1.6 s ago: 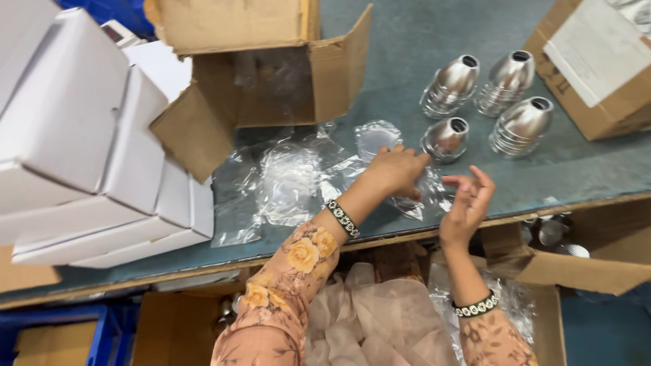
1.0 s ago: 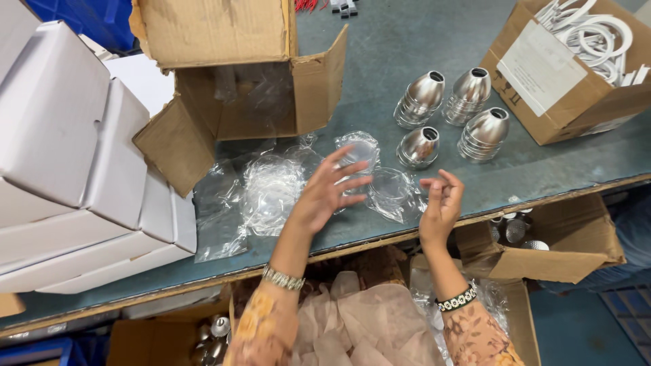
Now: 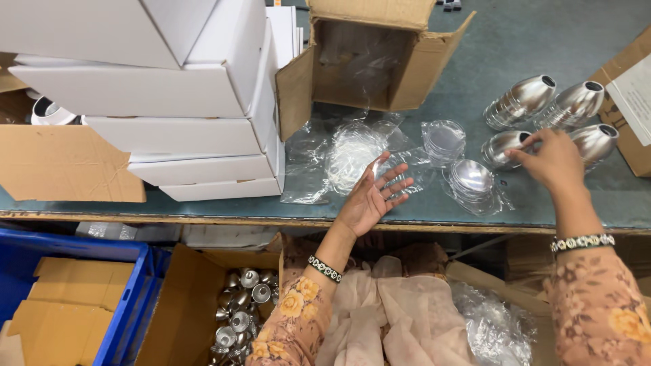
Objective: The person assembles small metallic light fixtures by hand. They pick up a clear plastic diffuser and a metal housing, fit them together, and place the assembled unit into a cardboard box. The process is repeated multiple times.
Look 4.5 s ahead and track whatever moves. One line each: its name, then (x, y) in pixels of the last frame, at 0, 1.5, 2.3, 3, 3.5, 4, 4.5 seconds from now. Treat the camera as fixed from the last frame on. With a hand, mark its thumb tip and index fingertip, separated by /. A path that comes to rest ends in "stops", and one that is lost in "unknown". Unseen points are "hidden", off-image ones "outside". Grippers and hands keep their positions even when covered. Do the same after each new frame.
silver cone reflector housing: (509, 147) (435, 263) (425, 259) (421, 273) (420, 278) (420, 271) (401, 272)
clear plastic diffuser disc: (393, 183) (412, 266) (405, 263) (413, 287) (414, 294) (420, 285) (401, 286)
left hand: (369, 172)/(387, 153) (414, 292)/(415, 242) (415, 292)/(409, 242) (410, 296)/(406, 254) (408, 301)/(408, 265) (412, 288)/(402, 257) (407, 291)/(406, 268)
right hand: (504, 152)/(526, 145) (433, 298)/(446, 286) (424, 289)/(433, 252) (414, 294)/(430, 255) (412, 302)/(414, 279) (435, 284)/(428, 265) (416, 293)/(415, 277)

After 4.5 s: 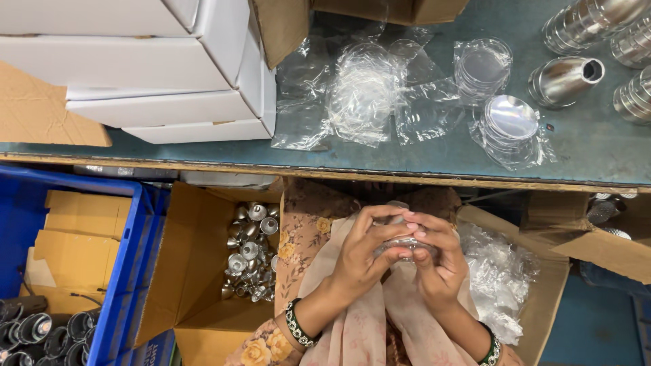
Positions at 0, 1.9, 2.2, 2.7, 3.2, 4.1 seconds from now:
clear plastic diffuser disc: (511, 117) (511, 117) (511, 117) (511, 117) (495, 123) (508, 75)
left hand: (409, 250)/(410, 226) (284, 199)/(267, 193) (310, 191)/(309, 184) (449, 176)/(457, 137) (454, 144)/(510, 114) (485, 82)/(505, 41)
right hand: (418, 252)/(419, 235) (370, 217)/(367, 211) (376, 239)/(370, 233) (517, 170)/(503, 170) (573, 116)/(548, 124) (574, 113)/(560, 119)

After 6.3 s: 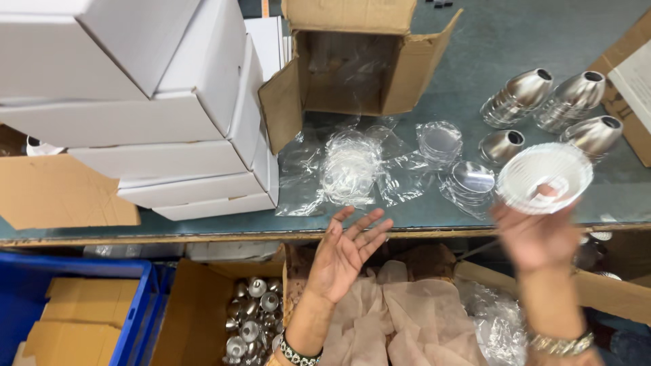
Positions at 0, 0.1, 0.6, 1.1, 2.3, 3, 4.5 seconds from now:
silver cone reflector housing: (544, 180) (486, 219) (449, 221) (447, 236) (415, 274) (411, 278) (421, 289)
clear plastic diffuser disc: (362, 224) (368, 223) (404, 257) (382, 253) (404, 275) (400, 279) (422, 300)
left hand: (339, 224)/(355, 207) (351, 224)/(364, 211) (406, 276)/(394, 230) (371, 266)/(374, 227) (414, 314)/(414, 261) (412, 314)/(413, 263) (417, 313)/(408, 266)
right hand: (553, 188)/(533, 172) (495, 223)/(478, 204) (479, 235)/(462, 235) (479, 249)/(465, 245) (437, 275)/(429, 285) (434, 276)/(428, 288) (428, 297)/(432, 288)

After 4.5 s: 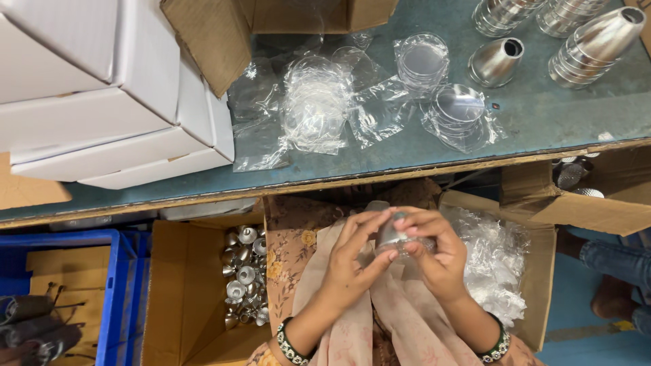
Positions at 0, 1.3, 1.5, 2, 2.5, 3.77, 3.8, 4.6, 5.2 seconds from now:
silver cone reflector housing: (401, 234) (376, 238) (367, 239) (364, 248) (370, 251) (275, 294) (274, 294) hidden hidden
clear plastic diffuser disc: (401, 245) (377, 247) (369, 249) (366, 262) (372, 267) hidden hidden hidden hidden
left hand: (397, 258)/(386, 211) (380, 245)/(378, 223) (369, 249)/(367, 228) (368, 262)/(356, 247) (374, 275)/(366, 254) (280, 294)/(274, 289) (280, 294)/(276, 290) (289, 287)/(289, 286) (297, 288)/(299, 289)
right hand: (408, 242)/(412, 231) (389, 239)/(389, 227) (377, 246)/(380, 234) (360, 273)/(366, 253) (376, 273)/(379, 259) (349, 258)/(341, 242) (348, 258)/(340, 242) (346, 266)/(338, 253) (332, 283)/(325, 270)

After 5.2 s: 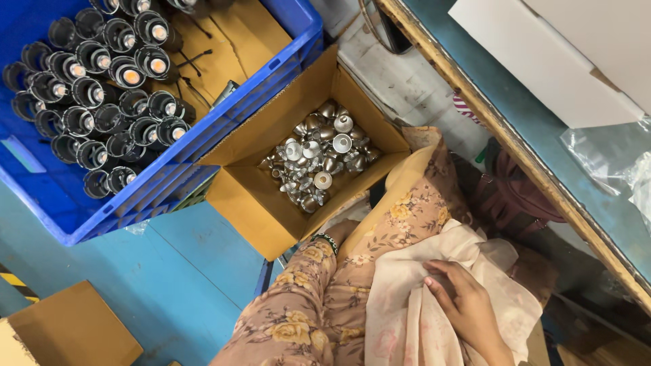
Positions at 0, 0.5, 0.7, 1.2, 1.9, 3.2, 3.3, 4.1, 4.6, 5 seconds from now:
left hand: (351, 217)/(347, 216) (354, 211)/(348, 211) (381, 188)/(379, 186) (447, 189)/(444, 173) (451, 202)/(454, 189) outside outside outside outside outside
right hand: (428, 283)/(431, 265) (416, 295)/(420, 274) (417, 298)/(422, 277) (603, 335)/(600, 323) outside outside outside outside outside outside

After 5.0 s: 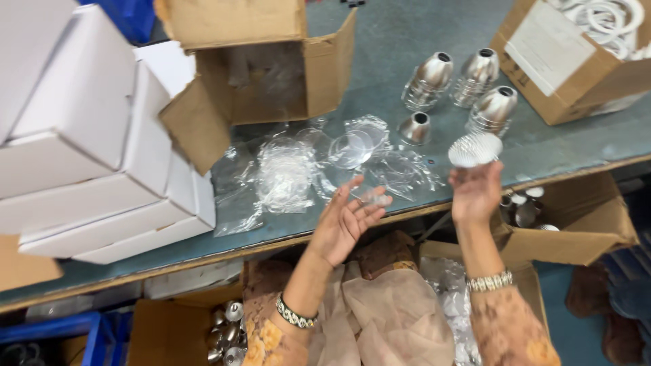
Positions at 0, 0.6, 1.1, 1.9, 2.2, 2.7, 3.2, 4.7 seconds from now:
silver cone reflector housing: (475, 151) (382, 224) (371, 247) (375, 265) (374, 268) (368, 269) (345, 267) (340, 267)
clear plastic diffuser disc: (370, 199) (358, 248) (363, 249) (363, 267) (362, 270) (356, 271) (336, 264) (337, 268)
left hand: (345, 189)/(362, 178) (361, 262)/(356, 227) (364, 280)/(351, 228) (363, 298)/(359, 244) (363, 300)/(359, 245) (358, 298)/(353, 248) (345, 300)/(347, 266) (332, 264)/(330, 244)
right hand: (496, 161)/(474, 156) (418, 219)/(399, 236) (395, 259)/(398, 255) (393, 290)/(404, 281) (392, 292)/(401, 283) (381, 294)/(392, 281) (336, 278)/(343, 244) (354, 271)/(361, 252)

